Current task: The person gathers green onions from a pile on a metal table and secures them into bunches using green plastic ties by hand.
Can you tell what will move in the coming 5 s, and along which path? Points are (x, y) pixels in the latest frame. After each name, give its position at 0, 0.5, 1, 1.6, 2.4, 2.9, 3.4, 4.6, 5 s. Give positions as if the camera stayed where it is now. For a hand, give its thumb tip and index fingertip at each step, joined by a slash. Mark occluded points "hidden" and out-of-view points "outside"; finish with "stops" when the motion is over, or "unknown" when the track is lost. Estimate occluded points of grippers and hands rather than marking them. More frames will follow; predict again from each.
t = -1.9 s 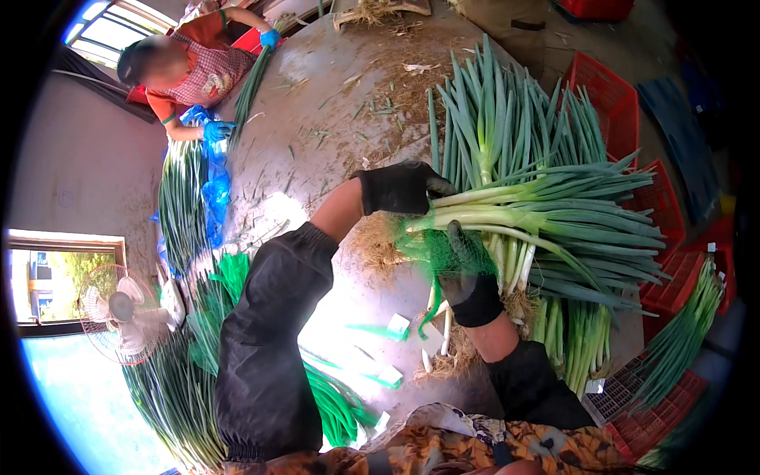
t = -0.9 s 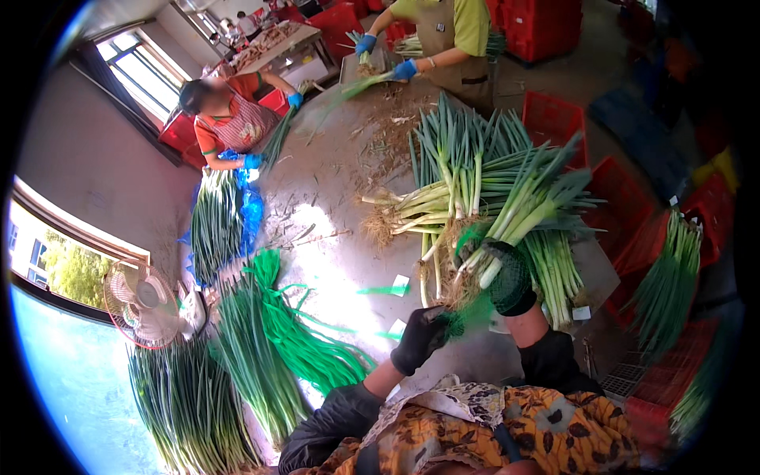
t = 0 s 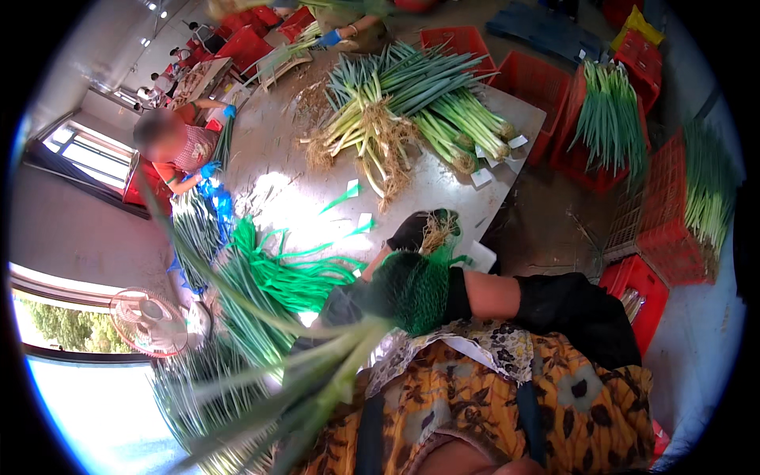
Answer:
bunch of green onions: (347, 356) (436, 372) (559, 336) (598, 310) (529, 320) (532, 278) (462, 275) (378, 219) (395, 226)
green mesh sleeve with tag: (416, 285) (516, 274) (589, 258) (571, 248) (556, 219) (530, 229) (492, 216) (454, 238) (452, 239)
left hand: (426, 214)/(437, 215) (484, 246)/(489, 241) (584, 272)/(574, 258) (588, 239)/(584, 224) (547, 192)/(548, 196) (512, 216)/(512, 212) (452, 207)/(456, 200) (295, 242)/(302, 236) (366, 217)/(375, 206)
right hand: (394, 312)/(392, 301) (500, 314)/(484, 292) (601, 264)/(596, 238) (601, 216)/(596, 214) (567, 271)/(565, 271) (550, 253)/(552, 254) (507, 222)/(510, 217) (424, 194)/(430, 202) (427, 209)/(432, 217)

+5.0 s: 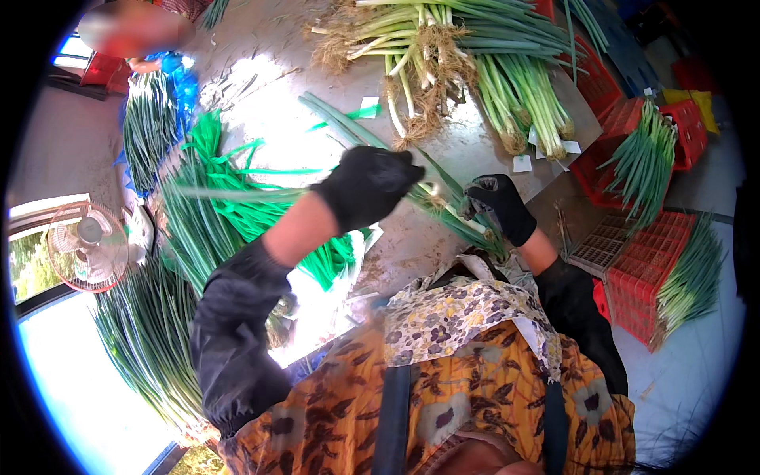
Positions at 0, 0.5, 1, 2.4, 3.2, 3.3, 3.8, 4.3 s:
bunch of green onions: (422, 192) (410, 171) (402, 203) (359, 223) (388, 216) (382, 222) (383, 224) (382, 215)
green mesh sleeve with tag: (484, 237) (481, 234) (441, 214) (361, 219) (395, 213) (393, 217) (393, 220) (399, 212)
left hand: (402, 184)/(417, 171) (436, 204)/(442, 198) (404, 214)/(409, 201) (390, 234)/(400, 225) (443, 217)/(454, 203) (442, 219)/(453, 205) (433, 221)/(444, 203) (423, 226)/(441, 208)
right hand: (468, 190)/(471, 201) (468, 197)/(469, 208) (446, 167)/(451, 181) (287, 280)/(298, 271) (386, 251)/(390, 246) (451, 223)/(452, 221) (481, 199)/(474, 203) (484, 200)/(472, 201)

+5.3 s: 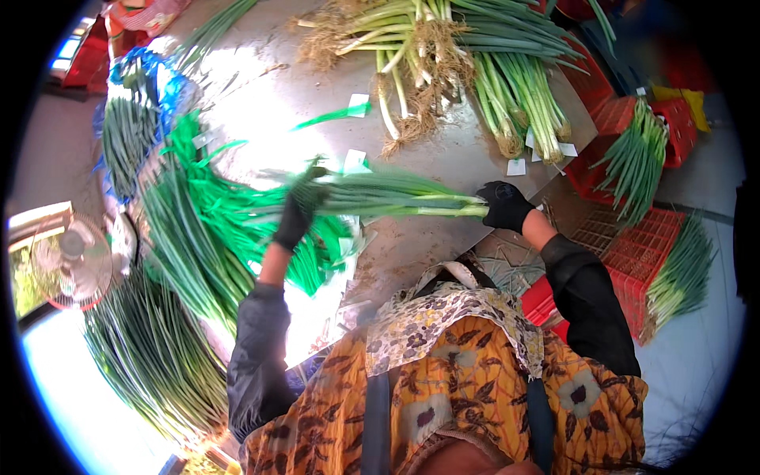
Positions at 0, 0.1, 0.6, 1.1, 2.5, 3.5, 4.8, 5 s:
bunch of green onions: (380, 196) (375, 194) (391, 245) (422, 238) (439, 152) (539, 119) (557, 208) (555, 208)
green mesh sleeve with tag: (392, 196) (394, 195) (413, 253) (456, 249) (460, 222) (523, 133) (572, 207) (567, 207)
left hand: (324, 193)/(330, 183) (251, 208)/(255, 200) (346, 229)/(365, 178) (433, 278)/(435, 238) (489, 226)/(464, 168) (450, 251)/(445, 206) (474, 286)/(478, 248) (481, 289)/(484, 249)
right hand: (485, 218)/(479, 195) (490, 221)/(483, 196) (513, 300)/(494, 266) (560, 280)/(555, 263) (456, 247)/(424, 201) (647, 131)/(647, 115) (594, 194)/(582, 191) (586, 189)/(573, 187)

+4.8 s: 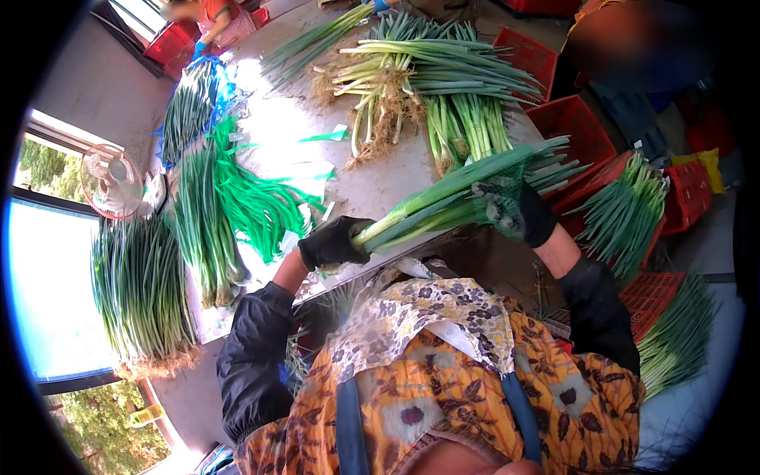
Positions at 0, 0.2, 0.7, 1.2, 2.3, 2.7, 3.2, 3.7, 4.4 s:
bunch of green onions: (451, 199) (450, 200) (441, 211) (436, 209) (439, 209) (438, 208) (439, 211) (434, 209) (427, 219)
green mesh sleeve with tag: (469, 199) (464, 200) (458, 209) (452, 207) (456, 210) (455, 210) (451, 209) (451, 208) (441, 217)
left hand: (368, 261)/(380, 231) (374, 264)/(384, 231) (375, 279)/(389, 237) (369, 281)/(382, 245) (362, 291)/(374, 254) (364, 294)/(375, 258) stops
right hand: (492, 187)/(477, 184) (485, 184)/(472, 182) (510, 179)/(491, 182) (497, 176)/(481, 182) (475, 201)/(475, 194) (482, 186)/(471, 191) (485, 183)/(474, 192) (493, 183)/(482, 186) (492, 196)/(481, 183)

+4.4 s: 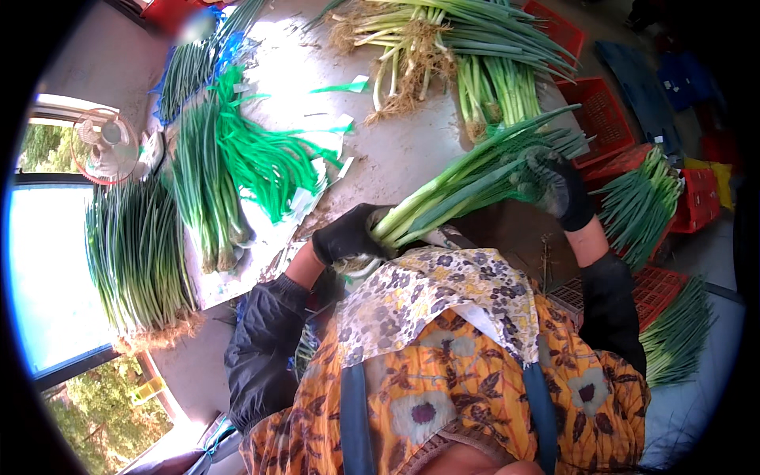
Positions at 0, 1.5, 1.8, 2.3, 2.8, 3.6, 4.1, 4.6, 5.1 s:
bunch of green onions: (465, 184) (444, 170) (447, 163) (454, 167) (513, 112) (426, 70) (418, 60) (439, 9) (374, 38)
green mesh sleeve with tag: (481, 184) (432, 185) (434, 178) (442, 179) (483, 133) (428, 108) (421, 74) (436, 19) (379, 49)
left hand: (396, 259)/(409, 222) (371, 267)/(380, 227) (373, 258)/(380, 222) (373, 249)/(385, 215) (427, 206)/(437, 173) (408, 120)/(400, 84) (324, 47)/(344, 13) outside (259, 135)/(152, 47)
right hand: (534, 169)/(523, 152) (615, 123)/(608, 118) (619, 123)/(613, 117) (650, 169)/(646, 163) (532, 172)/(515, 117) (417, 91)/(415, 67) (478, 29)/(461, 3) (498, 17)/outside unknown

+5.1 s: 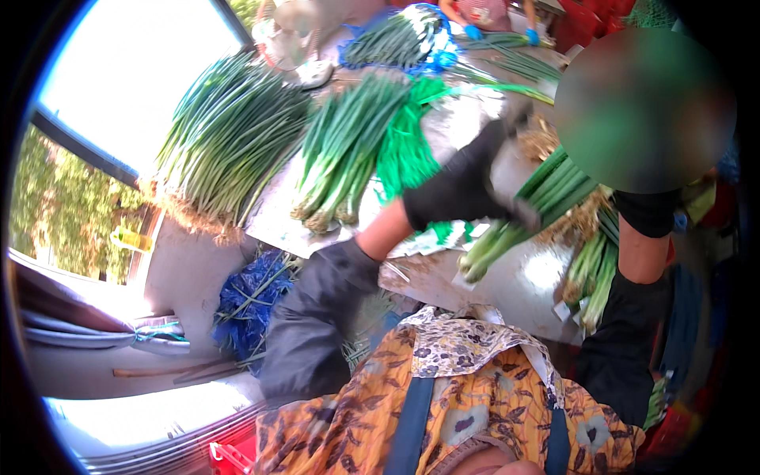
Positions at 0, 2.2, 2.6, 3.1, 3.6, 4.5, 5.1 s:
bunch of green onions: (558, 184) (380, 154) stops
green mesh sleeve with tag: (552, 190) (371, 163) stops
green mesh sleeve with tag: (511, 89) (604, 306) (559, 349) (586, 419) (621, 434) (611, 468) (604, 471)
left hand: (531, 212)/(523, 102) (577, 305)/(570, 312) (608, 239)/(610, 255) (622, 417)/(616, 424) (612, 442)/(621, 435) (633, 444)/(646, 435) (622, 451)/(623, 446)
right hand: (639, 95)/(617, 60) (594, 330)/(600, 326) (516, 456)/(514, 457) (600, 437)/(609, 423) (634, 433)/(638, 429) (620, 459)/(623, 447) (626, 454)/(625, 453)

